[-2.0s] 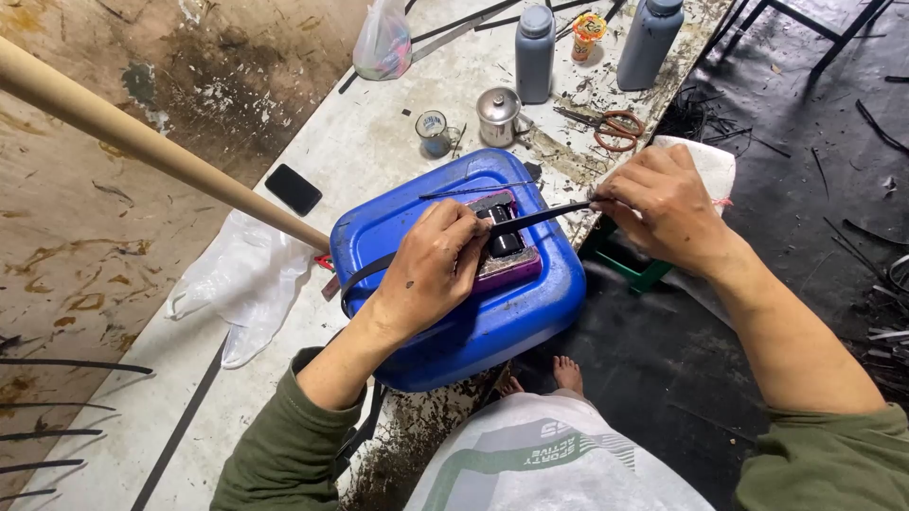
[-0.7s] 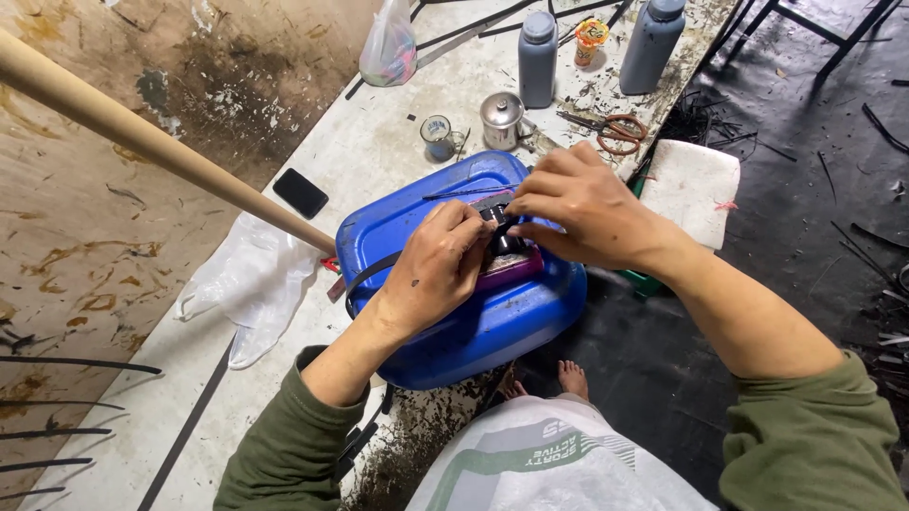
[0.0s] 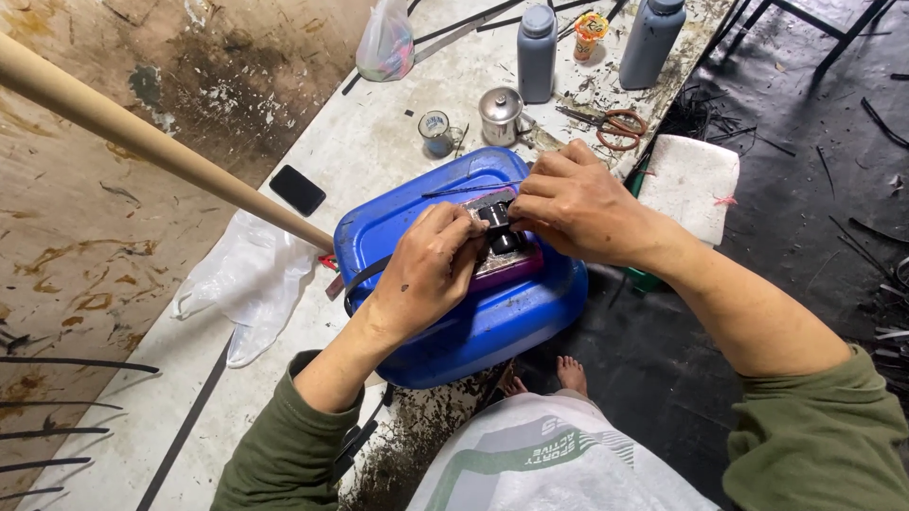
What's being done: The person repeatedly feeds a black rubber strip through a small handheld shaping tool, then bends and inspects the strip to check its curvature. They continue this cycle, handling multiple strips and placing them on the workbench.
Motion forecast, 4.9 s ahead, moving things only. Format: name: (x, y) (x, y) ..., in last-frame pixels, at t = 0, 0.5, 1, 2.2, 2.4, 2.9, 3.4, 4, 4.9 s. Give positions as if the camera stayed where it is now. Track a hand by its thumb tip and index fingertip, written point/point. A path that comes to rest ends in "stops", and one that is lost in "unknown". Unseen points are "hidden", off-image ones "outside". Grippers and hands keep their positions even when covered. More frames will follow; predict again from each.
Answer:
black rubber strip: (497, 231) (514, 226) (525, 222) (513, 224) (496, 226) (496, 230) (523, 224) (534, 219) (494, 227)
right hand: (507, 220)/(524, 216) (550, 212)/(566, 209) (597, 204)/(606, 202) (529, 222)/(531, 209) (499, 230)/(506, 220) (503, 222)/(516, 219) (553, 215)/(567, 211) (598, 209)/(607, 204) (495, 222)/(509, 216)

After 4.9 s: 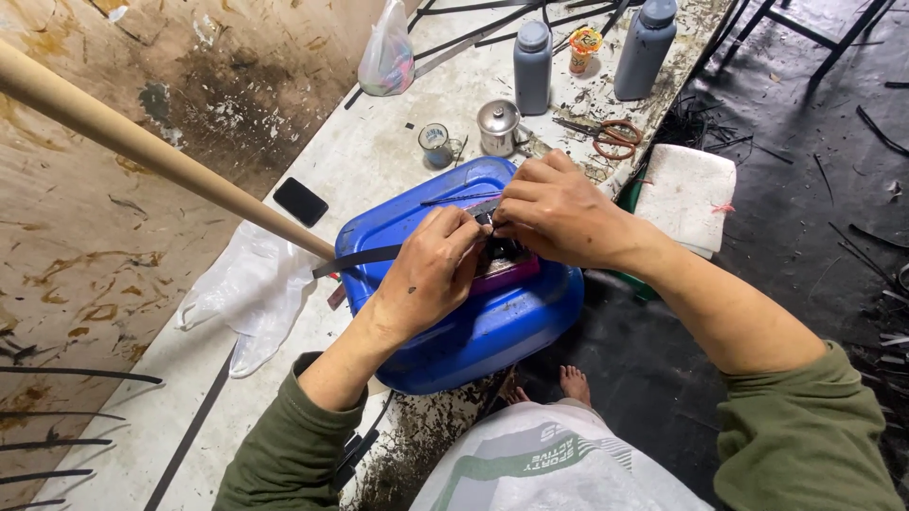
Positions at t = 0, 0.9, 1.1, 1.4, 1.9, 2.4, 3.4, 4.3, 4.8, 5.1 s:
black rubber strip: (491, 231) (527, 224) (532, 222) (528, 221) (496, 229) (508, 231) (538, 221) (495, 233) (515, 230) (525, 227)
right hand: (492, 226)/(506, 221) (569, 211)/(584, 208) (590, 208)/(598, 205) (591, 213)/(598, 208) (498, 227)/(507, 219) (521, 221)/(537, 214) (585, 213)/(595, 207) (501, 226)/(514, 219) (534, 221)/(553, 214) (555, 216)/(573, 212)

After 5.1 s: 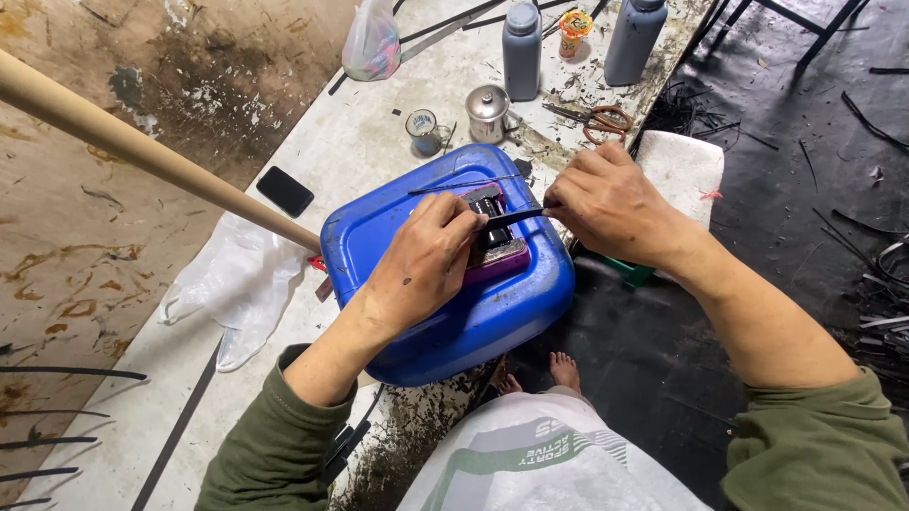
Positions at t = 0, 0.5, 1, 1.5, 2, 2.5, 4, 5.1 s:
black rubber strip: (517, 216) (533, 211) (558, 202) (582, 185) (583, 150) (582, 148) (689, 444) outside
left hand: (473, 232)/(478, 233) (471, 219)/(478, 230) (500, 201)/(491, 220) (492, 210)/(503, 211) (497, 201)/(500, 201) (496, 198)/(503, 201) (673, 461)/(677, 455) outside
right hand: (547, 204)/(566, 200) (568, 200)/(583, 193) (599, 189)/(621, 187) (654, 146)/(665, 168) (630, 102)/(659, 143) (617, 107)/(648, 148) (739, 477)/(746, 456) outside

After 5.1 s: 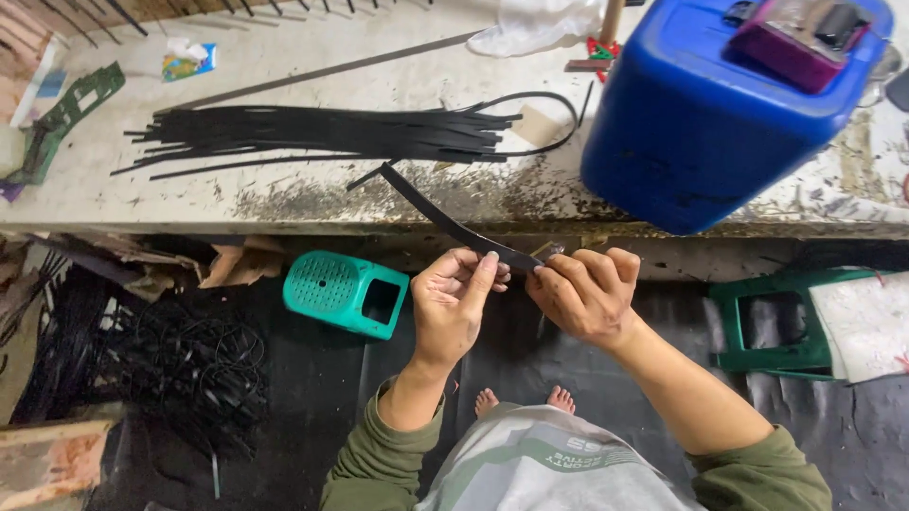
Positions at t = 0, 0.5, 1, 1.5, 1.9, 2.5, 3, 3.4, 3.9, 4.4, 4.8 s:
black rubber strip: (500, 253) (440, 253) (416, 257) (408, 276) (385, 288) (383, 282) (418, 271) (442, 267) (457, 272) (463, 287) (459, 276)
left hand: (495, 258)/(500, 268) (446, 262)/(449, 269) (419, 267)/(425, 270) (414, 271)/(420, 274) (407, 279)/(413, 282) (407, 276)/(413, 279) (424, 270)/(432, 274) (435, 265)/(441, 268) (443, 267)/(447, 271) (430, 280)/(435, 285) (430, 278)/(436, 278)
right hand: (530, 271)/(535, 269) (458, 260)/(457, 263) (446, 269)/(451, 265) (453, 286)/(451, 285) (457, 296)/(452, 296) (451, 290)/(447, 292) (461, 281)/(456, 280) (487, 284)/(501, 279) (508, 279)/(511, 279) (528, 300)/(523, 320) (513, 279)/(516, 300)

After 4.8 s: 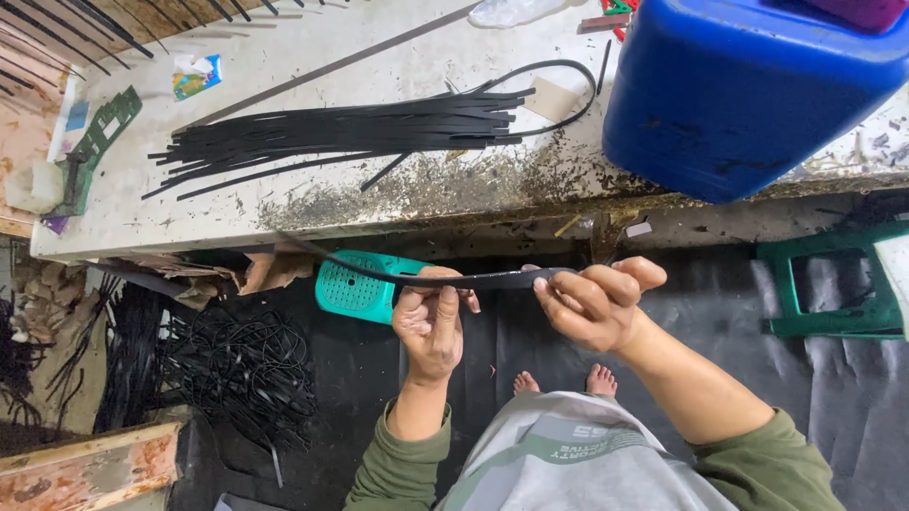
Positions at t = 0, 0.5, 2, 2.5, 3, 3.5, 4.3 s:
black rubber strip: (480, 281) (481, 262) (438, 302) (438, 319) (441, 322) (448, 322) (437, 289)
left hand: (449, 285)/(456, 285) (459, 276)/(465, 282) (393, 298)/(406, 293) (424, 313)/(434, 312) (425, 314)/(435, 317) (420, 310)/(432, 313) (379, 298)/(385, 296)
right hand: (538, 280)/(544, 300) (526, 266)/(530, 276) (467, 304)/(463, 306) (453, 317)/(448, 317) (455, 318)/(448, 322) (453, 315)/(442, 319) (513, 275)/(516, 280)

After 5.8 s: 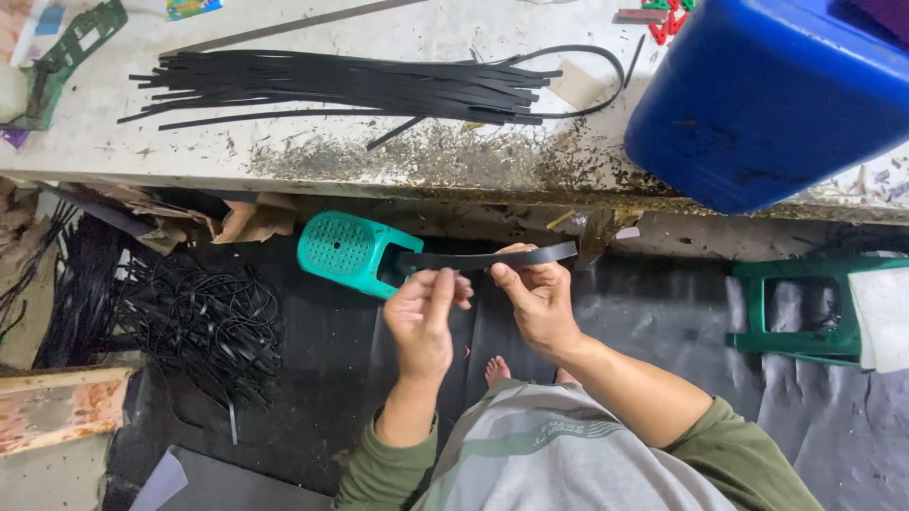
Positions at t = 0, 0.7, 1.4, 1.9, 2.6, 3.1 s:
black rubber strip: (490, 260) (533, 244) (543, 260) (569, 240) (719, 184) (811, 127)
left hand: (449, 272)/(457, 282) (447, 261)/(451, 267) (410, 273)/(418, 278) (483, 268)/(482, 270) (651, 199)/(662, 187) (759, 132)/(769, 130)
right hand: (493, 263)/(492, 270) (580, 244)/(573, 257) (593, 259)/(587, 267) (557, 246)/(552, 256) (664, 185)/(653, 206) (745, 181)/(757, 185)

